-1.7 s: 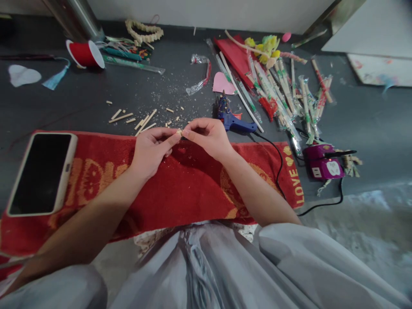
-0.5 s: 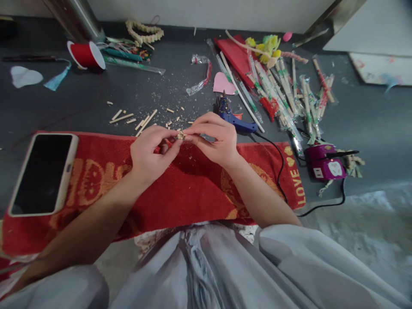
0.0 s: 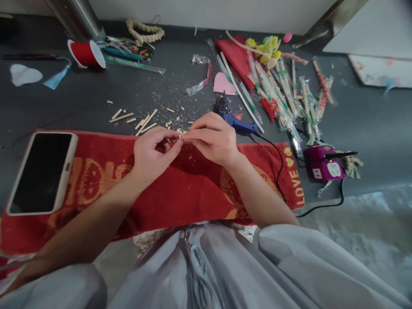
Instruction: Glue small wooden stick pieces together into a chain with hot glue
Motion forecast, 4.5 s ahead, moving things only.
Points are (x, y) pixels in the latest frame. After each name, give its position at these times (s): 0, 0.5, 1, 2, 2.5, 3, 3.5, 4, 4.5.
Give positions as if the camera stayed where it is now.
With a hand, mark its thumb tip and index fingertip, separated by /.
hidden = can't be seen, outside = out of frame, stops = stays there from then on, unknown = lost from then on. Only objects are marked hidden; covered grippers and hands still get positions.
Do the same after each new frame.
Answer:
small glued cluster of wooden stick pieces: (181, 136) (181, 134) (180, 133) (175, 130) (172, 134) (169, 131) (155, 125) (162, 125) (182, 137)
left hand: (181, 142)/(182, 140) (181, 140)/(180, 137) (180, 135)/(178, 134) (176, 128)/(176, 133) (178, 134)/(175, 139) (171, 131)/(173, 135) (156, 122)/(158, 128) (164, 121)/(167, 126) (188, 134)/(182, 139)
right hand: (188, 139)/(181, 141) (195, 123)/(194, 114) (188, 125)/(200, 130) (195, 119)/(201, 127) (208, 110)/(211, 123) (216, 105)/(214, 121) (220, 108)/(222, 114) (202, 118)/(201, 123) (180, 141)/(178, 133)

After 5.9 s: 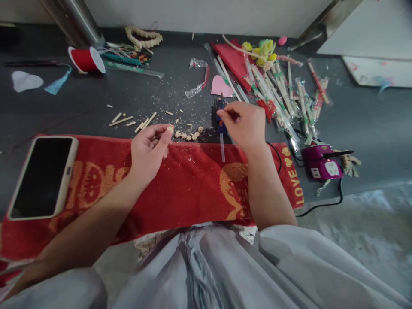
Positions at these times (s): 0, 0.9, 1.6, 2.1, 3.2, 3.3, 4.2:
small glued cluster of wooden stick pieces: (171, 129) (163, 124) stops
blue hot glue gun: (222, 122) (226, 121) (221, 96) (214, 103) (207, 115) stops
left hand: (172, 130)/(170, 129) (163, 124)/(163, 126) (162, 124)/(164, 126) (162, 124)/(165, 123) (166, 122)/(160, 134) (166, 122)/(161, 132) (166, 123)/(163, 130)
right hand: (219, 113)/(220, 118) (229, 130)/(230, 121) (225, 106)/(212, 116) (215, 114)/(213, 132) (209, 122)/(206, 141) (208, 122)/(206, 141) (208, 122)/(212, 144)

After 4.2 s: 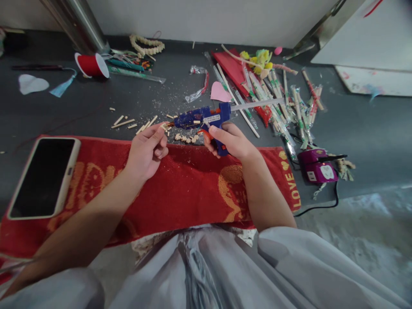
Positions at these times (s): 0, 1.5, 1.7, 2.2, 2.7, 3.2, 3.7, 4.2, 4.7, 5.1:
small glued cluster of wooden stick pieces: (164, 126) (163, 125) (163, 125) (164, 125) (166, 127) (166, 128) (168, 128) (168, 129) (173, 136) (174, 137)
blue hot glue gun: (208, 118) (209, 118) (218, 116) (229, 120) (222, 127) stops
short wooden stick piece: (189, 128) (189, 128) (189, 128) (189, 128) (189, 128) (188, 128) (186, 128) (185, 127) (177, 137) (177, 138)
left hand: (167, 126)/(164, 133) (164, 125)/(168, 126) (165, 124)/(167, 126) (162, 128)/(167, 126) (166, 127)/(169, 128) (167, 127)/(169, 129) (168, 127)/(170, 130) (169, 127)/(171, 130) (172, 138)/(174, 134) (174, 140)/(176, 135)
right hand: (207, 125)/(211, 147) (208, 127)/(214, 147) (214, 126)/(215, 141) (235, 128)/(231, 115) (205, 127)/(202, 129) (189, 126)/(190, 127) (191, 127)/(191, 129) (188, 126)/(187, 128) (179, 137)/(181, 140) (176, 138)/(180, 141)

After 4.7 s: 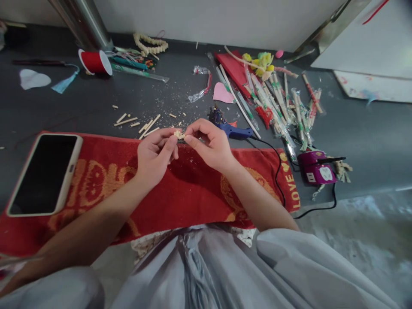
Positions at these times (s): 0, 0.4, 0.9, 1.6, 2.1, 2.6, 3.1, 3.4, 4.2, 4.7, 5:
small glued cluster of wooden stick pieces: (178, 135) (179, 135) (181, 136) (182, 135) (182, 136) (184, 137) (185, 138) (185, 140) (188, 143) (191, 146) (191, 147)
left hand: (177, 136)/(179, 132) (179, 139)/(181, 133) (183, 139)/(183, 136) (184, 134)/(183, 138) (183, 136)/(176, 144) (189, 139)/(184, 139) (182, 141)/(184, 136) (183, 143)/(184, 139) (186, 146)/(186, 145) (190, 152)/(190, 148) (193, 152)/(189, 150)
right hand: (184, 136)/(186, 139) (181, 136)/(185, 139) (184, 136)/(187, 142) (185, 133)/(189, 138) (183, 136)/(184, 134) (185, 139)/(182, 134) (185, 140)/(182, 138) (185, 142)/(183, 141) (187, 145)/(188, 144) (189, 149)/(190, 145) (191, 150)/(190, 147)

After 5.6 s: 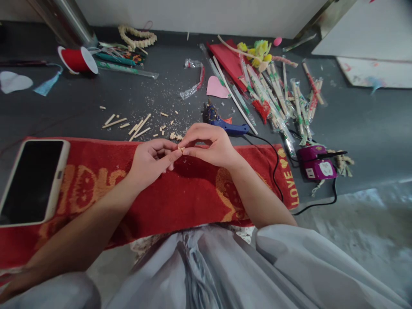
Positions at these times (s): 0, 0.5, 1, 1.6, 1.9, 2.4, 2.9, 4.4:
small glued cluster of wooden stick pieces: (182, 149) (181, 151) (180, 146) (178, 145) (178, 146) (179, 145) (178, 145) (173, 138)
left hand: (186, 154)/(178, 152) (184, 153)/(179, 152) (180, 152)/(177, 149) (174, 150)/(175, 145) (174, 151)/(175, 147) (173, 151)/(175, 144) (172, 150)/(173, 143) (175, 142)/(173, 141)
right hand: (179, 153)/(179, 149) (180, 153)/(179, 150) (181, 152)/(188, 145) (180, 150)/(184, 150) (183, 145)/(183, 151) (186, 136)/(188, 141) (176, 150)/(182, 148) (185, 138)/(184, 139)

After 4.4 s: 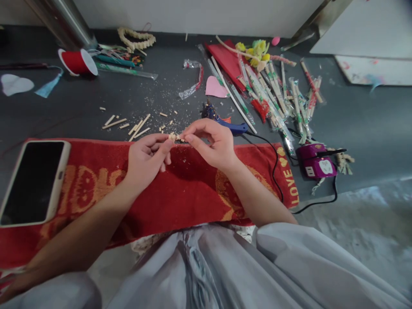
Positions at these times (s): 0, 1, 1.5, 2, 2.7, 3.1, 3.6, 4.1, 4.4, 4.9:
small glued cluster of wooden stick pieces: (172, 137) (175, 143) (174, 142) (170, 139) (175, 142) (173, 141) (167, 137) (175, 143) (176, 144) (178, 147)
left hand: (174, 141)/(172, 141) (180, 148)/(173, 151) (176, 145)/(177, 151) (166, 141)/(176, 143) (174, 144)/(175, 150) (173, 142)/(174, 149) (162, 140)/(177, 140) (173, 144)/(171, 153) (178, 143)/(173, 155) (182, 145)/(178, 157)
right hand: (184, 137)/(183, 138) (179, 144)/(178, 145) (186, 139)/(185, 144) (186, 133)/(187, 138) (183, 141)/(180, 146) (186, 138)/(183, 143) (203, 124)/(195, 132) (181, 144)/(182, 145) (180, 146)/(180, 147) (181, 144)/(180, 151)

